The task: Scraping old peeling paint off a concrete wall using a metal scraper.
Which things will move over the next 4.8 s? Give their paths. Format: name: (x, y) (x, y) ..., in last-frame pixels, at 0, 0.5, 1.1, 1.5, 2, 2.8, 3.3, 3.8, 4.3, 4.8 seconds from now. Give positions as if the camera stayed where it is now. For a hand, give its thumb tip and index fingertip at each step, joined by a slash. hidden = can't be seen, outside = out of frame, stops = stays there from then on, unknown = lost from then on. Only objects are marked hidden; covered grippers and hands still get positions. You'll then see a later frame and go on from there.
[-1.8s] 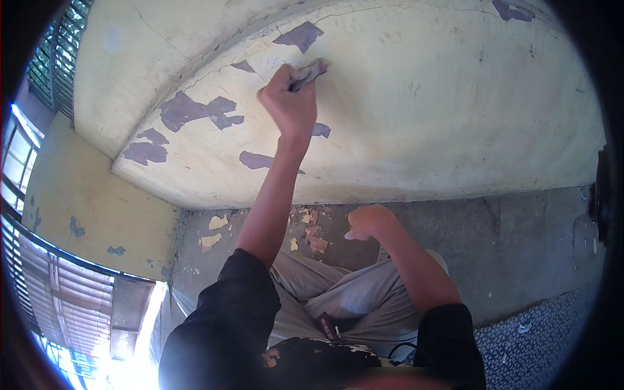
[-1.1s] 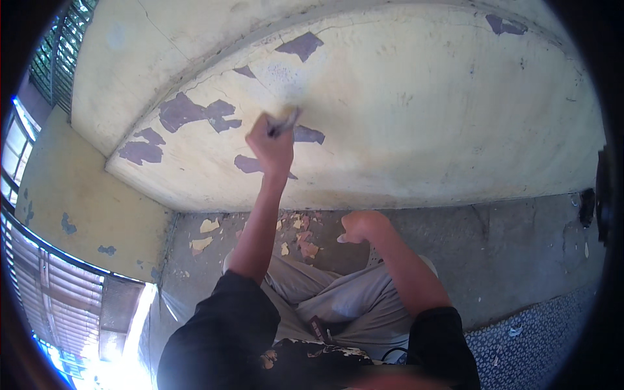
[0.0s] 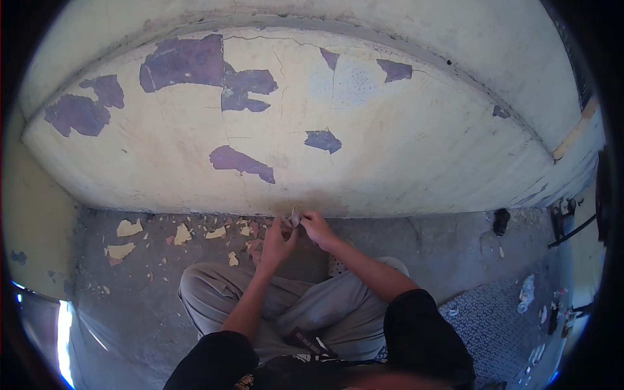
folded gray sandpaper piece: (293, 220) (367, 169) (405, 99) (400, 105) (372, 111) (407, 101) (368, 111) (399, 103) (380, 106) (365, 112)
left hand: (298, 228)/(286, 223) (310, 253)/(302, 249) (310, 257)/(302, 251) (310, 256)/(302, 252) (309, 258)/(301, 253) (313, 258)/(304, 254) stops
right hand: (295, 213)/(291, 216) (360, 163)/(367, 174) (396, 90)/(410, 100) (389, 97)/(402, 111) (368, 101)/(382, 116) (395, 93)/(409, 105) (370, 102)/(381, 115) (387, 93)/(398, 109) (377, 98)/(387, 111) (359, 107)/(369, 121)

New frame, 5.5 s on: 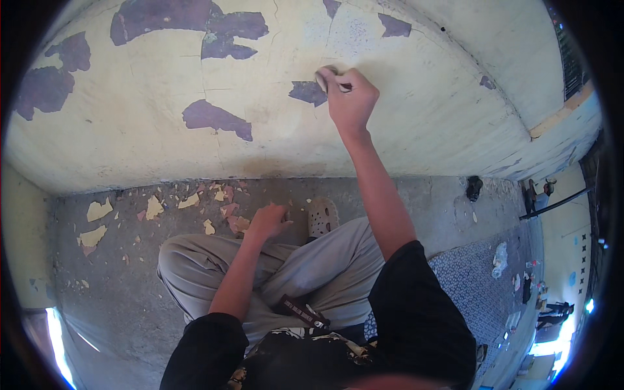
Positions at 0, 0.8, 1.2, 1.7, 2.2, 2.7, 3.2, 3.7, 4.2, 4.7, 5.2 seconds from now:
folded gray sandpaper piece: (329, 80) (306, 29) (312, 9) (315, 5) (317, 13) (322, 5) (313, 0) (326, 83) (294, 155) (237, 173) (219, 150)
left hand: (291, 223)/(284, 219) (294, 222)/(287, 216) (293, 219)/(287, 212) (295, 222)/(289, 215) (293, 220)/(286, 214) (293, 221)/(287, 215) (294, 220)/(288, 214) (291, 222)/(285, 215) (299, 205)/(289, 192) (235, 169)/(237, 162) (218, 135)/(227, 143)
right hand: (334, 67)/(346, 82) (298, 20)/(323, 34) outside/(329, 14) outside/(344, 11) (308, 6)/(340, 18) outside/(340, 11) outside/(336, 7) (356, 31)/(300, 70) (305, 106)/(287, 146) (278, 155)/(268, 157) (323, 128)/(289, 138)

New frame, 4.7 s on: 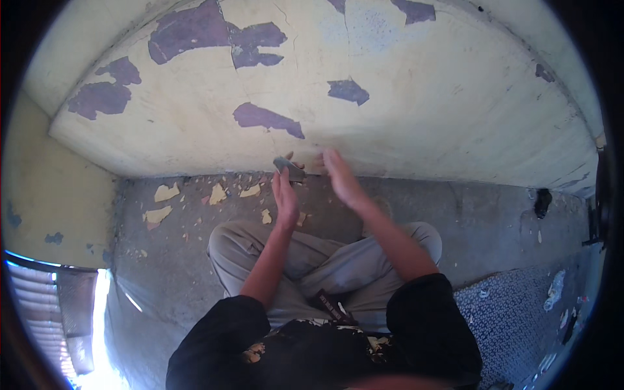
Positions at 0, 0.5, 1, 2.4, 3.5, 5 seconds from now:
folded gray sandpaper piece: (290, 170) (262, 149) (289, 36) (297, 14) (266, 10) (269, 16)
left hand: (286, 165)/(291, 158) (260, 136)/(268, 143) (313, 28)/(283, 37) (307, 11)/(279, 20) (293, 10)/(268, 34) (283, 8)/(264, 36)
right hand: (326, 154)/(319, 155) (369, 128)/(332, 138) (326, 181)/(332, 177) (329, 213)/(339, 202) (331, 216)/(338, 205) (330, 219)/(338, 207)

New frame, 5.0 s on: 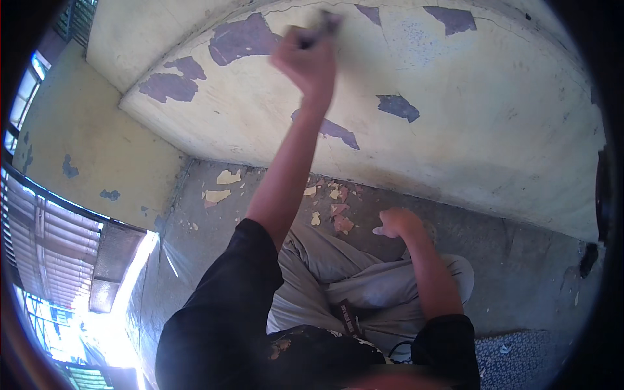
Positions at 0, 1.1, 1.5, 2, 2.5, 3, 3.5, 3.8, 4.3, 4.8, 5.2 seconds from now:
folded gray sandpaper piece: (320, 28) (338, 16) (339, 25) (342, 26) (341, 27) (321, 19) (328, 26) (348, 41) (351, 56) (350, 56) (321, 33)
left hand: (332, 20)/(316, 47) (336, 10)/(319, 18) (346, 15)/(321, 22) (341, 17)/(319, 26) (348, 23)/(326, 31) (337, 21)/(314, 33) (337, 21)/(315, 35) (349, 36)/(326, 45) (348, 43)/(325, 55) (351, 48)/(327, 58) (336, 33)/(313, 45)

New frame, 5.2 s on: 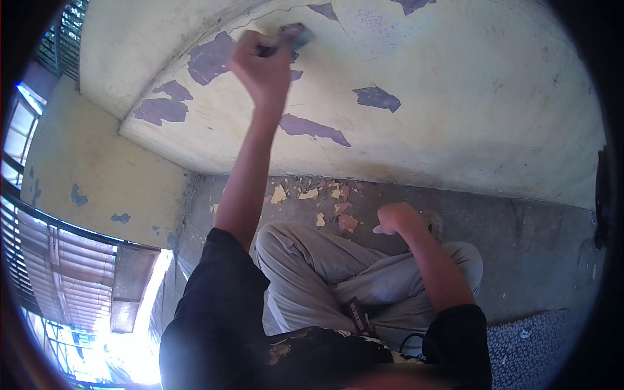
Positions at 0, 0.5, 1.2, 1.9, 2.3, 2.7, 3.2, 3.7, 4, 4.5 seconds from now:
folded gray sandpaper piece: (289, 38) (308, 71) (334, 125) (342, 132) (332, 110) (306, 46) (293, 29) (288, 27) (294, 29) (290, 33)
left hand: (303, 36)/(283, 51) (315, 65)/(293, 72) (326, 122)/(307, 122) (331, 129)/(330, 120) (320, 103)/(325, 100) (312, 37)/(301, 37) (306, 19)/(287, 27) (301, 15)/(281, 27) (304, 19)/(285, 32) (304, 25)/(281, 31)

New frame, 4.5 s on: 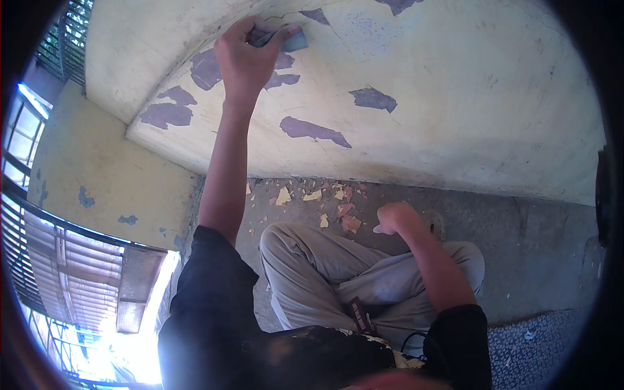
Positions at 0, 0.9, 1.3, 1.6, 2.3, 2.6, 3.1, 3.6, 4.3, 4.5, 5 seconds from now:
folded gray sandpaper piece: (283, 39) (329, 115) (369, 175) (391, 164) (315, 30) (323, 32) (324, 21) (324, 32) (314, 22) (345, 41) (349, 39)
left hand: (295, 31)/(274, 38) (326, 113)/(324, 110) (371, 181)/(369, 175) (376, 191)/(375, 187) (383, 216)/(382, 211) (383, 218)/(379, 213) (386, 221)/(383, 214) (383, 222)/(381, 215) (383, 223)/(382, 215) (386, 224)/(385, 214) (389, 223)/(387, 214)
right hand: (377, 232)/(386, 222) (346, 194)/(350, 185) (371, 166)/(366, 173) (385, 154)/(385, 161) (307, 32)/(307, 27) (312, 33)/(316, 29) (311, 20)/(316, 17) (311, 34)/(318, 31) (306, 23)/(311, 21) (329, 35)/(333, 36) (340, 35)/(340, 34)

